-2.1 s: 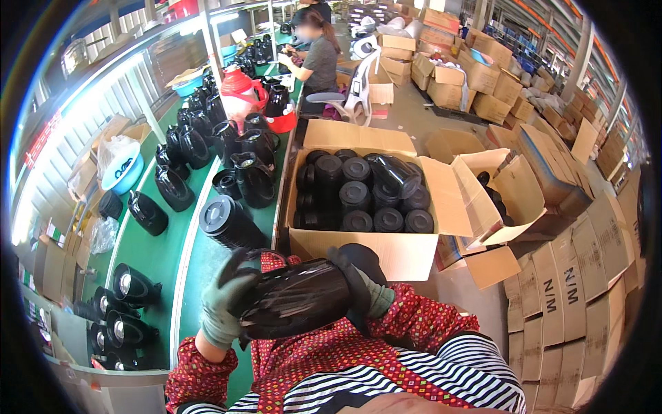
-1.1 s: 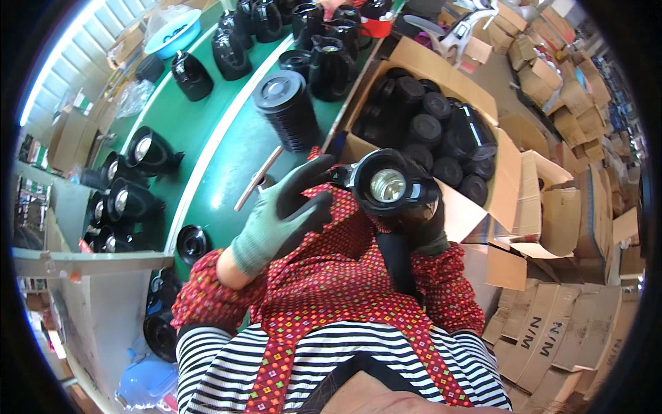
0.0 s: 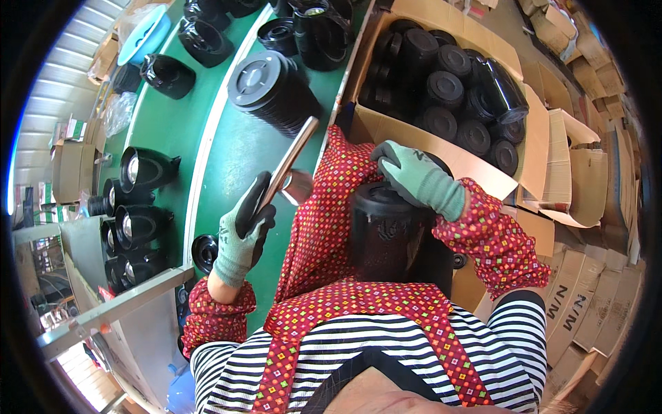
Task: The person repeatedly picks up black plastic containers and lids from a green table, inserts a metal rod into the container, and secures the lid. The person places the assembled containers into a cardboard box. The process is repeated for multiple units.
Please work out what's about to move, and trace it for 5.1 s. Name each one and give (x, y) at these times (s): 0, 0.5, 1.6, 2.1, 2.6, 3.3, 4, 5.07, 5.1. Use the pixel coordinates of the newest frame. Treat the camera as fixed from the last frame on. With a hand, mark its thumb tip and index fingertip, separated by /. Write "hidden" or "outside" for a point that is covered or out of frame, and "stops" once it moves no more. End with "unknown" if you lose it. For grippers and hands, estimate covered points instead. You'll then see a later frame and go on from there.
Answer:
black thermos jug: (388, 230) (396, 212) (429, 202) (390, 210) (395, 213) (287, 207) (178, 97) stops
black thermos jug: (147, 169) (147, 169) (147, 169) (147, 169) (147, 169) (147, 169) (147, 169) (319, 181) (328, 183)
metal T-handle wrench: (290, 168) (417, 151) hidden (402, 156) (353, 138) (313, 158) (272, 181) stops
left hand: (272, 210)/(264, 180) (404, 187)/(416, 108) (424, 203)/(422, 126) (374, 177)/(394, 153) (320, 153)/(323, 133) (266, 270)/(240, 228) (180, 100)/(160, 113) (225, 230)/(197, 197) (225, 222)/(201, 190)
right hand: (380, 165)/(378, 158) (387, 149)/(375, 128) (402, 199)/(393, 158) (406, 186)/(413, 147) (409, 233)/(411, 164) (338, 144)/(307, 150) (301, 216)/(289, 191) (332, 193)/(304, 167) (356, 196)/(324, 168)

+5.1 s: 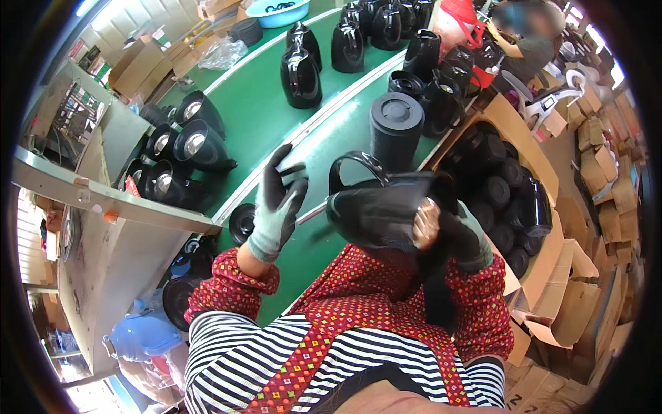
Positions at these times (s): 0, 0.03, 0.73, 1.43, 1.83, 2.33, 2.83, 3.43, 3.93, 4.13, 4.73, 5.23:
black thermos jug: (388, 212) (395, 217) (327, 226) (377, 236) (385, 239) (374, 235) (382, 243) (383, 249) (380, 242) (389, 241) (394, 235) (404, 234)
round black screw-on base lid: (396, 113) (396, 113) (392, 114) (451, 232) (476, 246) (476, 233) (470, 254) (479, 273) (486, 273) (491, 273) (504, 260) (473, 258)
left hand: (318, 202)/(306, 163) (315, 197)/(302, 161) (316, 224)/(332, 211) (388, 245)/(402, 231) (377, 230)/(374, 195) (368, 224)/(360, 203) (384, 240)/(390, 207) (402, 246)/(405, 211) (391, 238)/(395, 213) (404, 242)/(406, 216) (400, 221)/(415, 219) (412, 233)/(432, 204)
right hand: (435, 214)/(412, 191) (446, 225)/(424, 199) (383, 132)/(386, 93) (453, 254)/(458, 201) (484, 232)/(464, 208) (472, 236)/(469, 206) (472, 226)/(450, 215) (483, 230)/(442, 229) (504, 258)/(481, 221) (493, 262)/(480, 223) (479, 277)/(495, 226) (480, 235)/(464, 216)

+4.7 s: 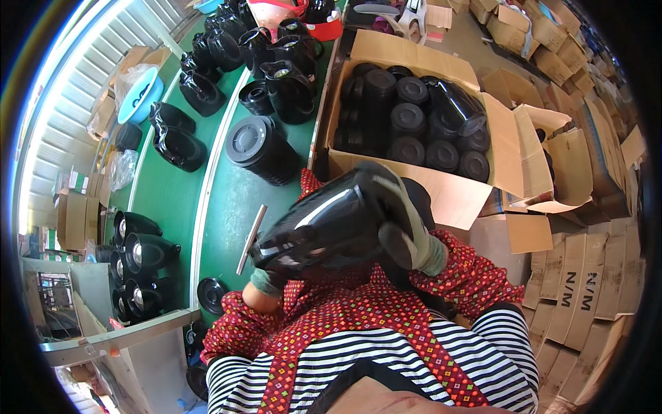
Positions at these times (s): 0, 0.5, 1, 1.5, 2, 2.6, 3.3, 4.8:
black thermos jug: (326, 228) (333, 221) (361, 243) (352, 235) (363, 221) (341, 178) (372, 177) hidden
metal T-handle wrench: (251, 240) (251, 240) (251, 240) (266, 219) (364, 186) (352, 188) hidden (351, 191)
round black screw-on base lid: (385, 207) (389, 209) (357, 204) (354, 226) (362, 232) (338, 210) hidden hidden
left hand: (289, 227)/(312, 211) (303, 232)/(299, 196) (323, 287)/(316, 241) (258, 250)/(251, 223) (334, 190)/(360, 159) (424, 241)/(422, 212) (366, 207)/(353, 154) (425, 218)/(417, 196)
right hand: (378, 237)/(365, 174) (385, 180)/(359, 174) (376, 172)/(362, 195) (367, 217)/(358, 202) (351, 182)/(342, 171) (338, 206)/(330, 192) (361, 213)/(351, 189) (305, 195)/(309, 210)

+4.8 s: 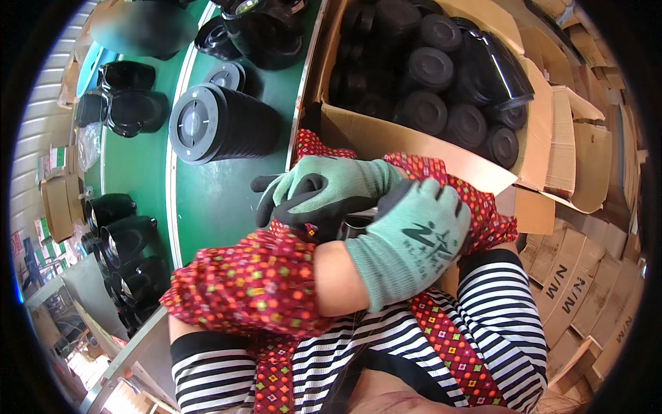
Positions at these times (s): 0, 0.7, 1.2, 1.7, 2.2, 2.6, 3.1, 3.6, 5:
black thermos jug: hidden (325, 236) (365, 273) (347, 210) (123, 173) (116, 132) stops
black thermos jug: (129, 240) (129, 240) (129, 240) (129, 240) (129, 240) (129, 240) (124, 233) (187, 266) (251, 229)
metal T-handle wrench: (357, 219) (348, 220) (255, 223) (197, 250) stops
round black screw-on base lid: hidden (330, 236) (368, 243) (374, 130) hidden hidden hidden hidden hidden
left hand: (445, 254)/(442, 219) (387, 338)/(396, 320) (271, 211)/(275, 185) (294, 292)/(262, 242) (135, 186)/(140, 184) (122, 129)/(121, 138) (133, 230)/(122, 237) (211, 307)/(191, 303) (255, 253)/(238, 209)
right hand: (288, 221)/(296, 229) (341, 200)/(324, 175) (394, 279)/(377, 221) (431, 141)/(372, 133) (270, 237)/(252, 216) (270, 246)/(251, 235) (262, 246)/(248, 237) (186, 258)/(189, 197) (215, 156)/(176, 103)

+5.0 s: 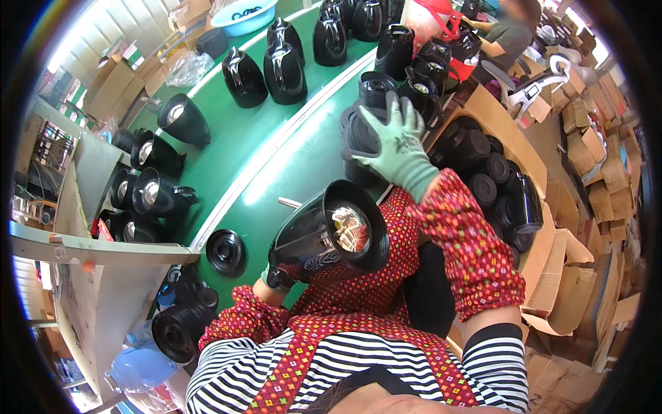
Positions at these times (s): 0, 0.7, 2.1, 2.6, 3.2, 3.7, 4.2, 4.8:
black thermos jug: (331, 230) (353, 246) (434, 280) (430, 277) (414, 278) (423, 262) (410, 295) (446, 265)
metal T-handle wrench: (292, 204) (292, 204) (292, 204) (292, 204) (292, 204) (292, 204) (317, 214) (471, 216)
round black screw-on base lid: (360, 132) (408, 237) (489, 299) (481, 293) (466, 293) (475, 271) (425, 263) (448, 256)
left hand: (327, 249)/(323, 211) (346, 260)/(350, 223) (382, 248)/(379, 194) (386, 253)/(379, 197) (385, 271)/(406, 247) (371, 244)/(377, 226) (286, 221)/(301, 188) (399, 256)/(431, 213)
right hand: (353, 159)/(360, 104) (392, 265)/(408, 190) (494, 314)/(487, 244) (482, 298)/(479, 239) (423, 348)/(471, 268) (476, 254)/(470, 230) (411, 258)/(400, 249) (425, 223)/(419, 193)

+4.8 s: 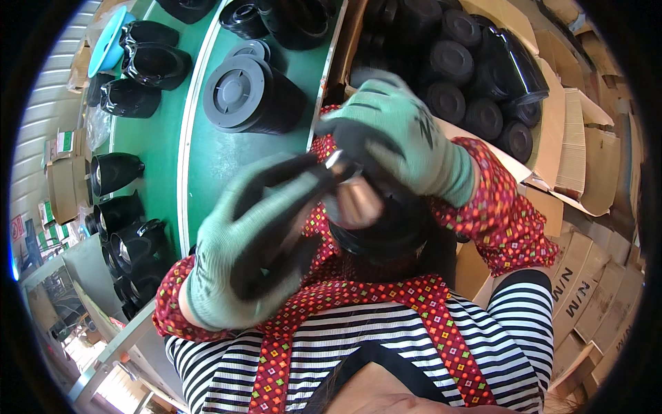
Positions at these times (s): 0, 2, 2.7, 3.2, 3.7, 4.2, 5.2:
black thermos jug: (381, 236) (381, 242) (409, 240) (383, 221) (358, 204) (403, 233) (336, 211)
metal T-handle wrench: (346, 186) (379, 198) (407, 180) (375, 193) (374, 184) (379, 195) (220, 228)
round black screw-on base lid: (381, 219) (375, 225) (408, 224) (382, 211) (356, 198) (402, 219) (359, 126)
left hand: (305, 245)/(316, 170) (345, 195)/(369, 144) (374, 217)/(387, 183) (446, 218)/(450, 175) (446, 293)/(458, 259) (344, 305)/(345, 276) (309, 291)/(273, 236)
right hand: (352, 156)/(321, 120) (390, 203)/(388, 156) (364, 118)/(341, 135) (329, 184)/(300, 182) (350, 188)/(336, 156) (373, 165)/(374, 149) (406, 125)/(356, 125)

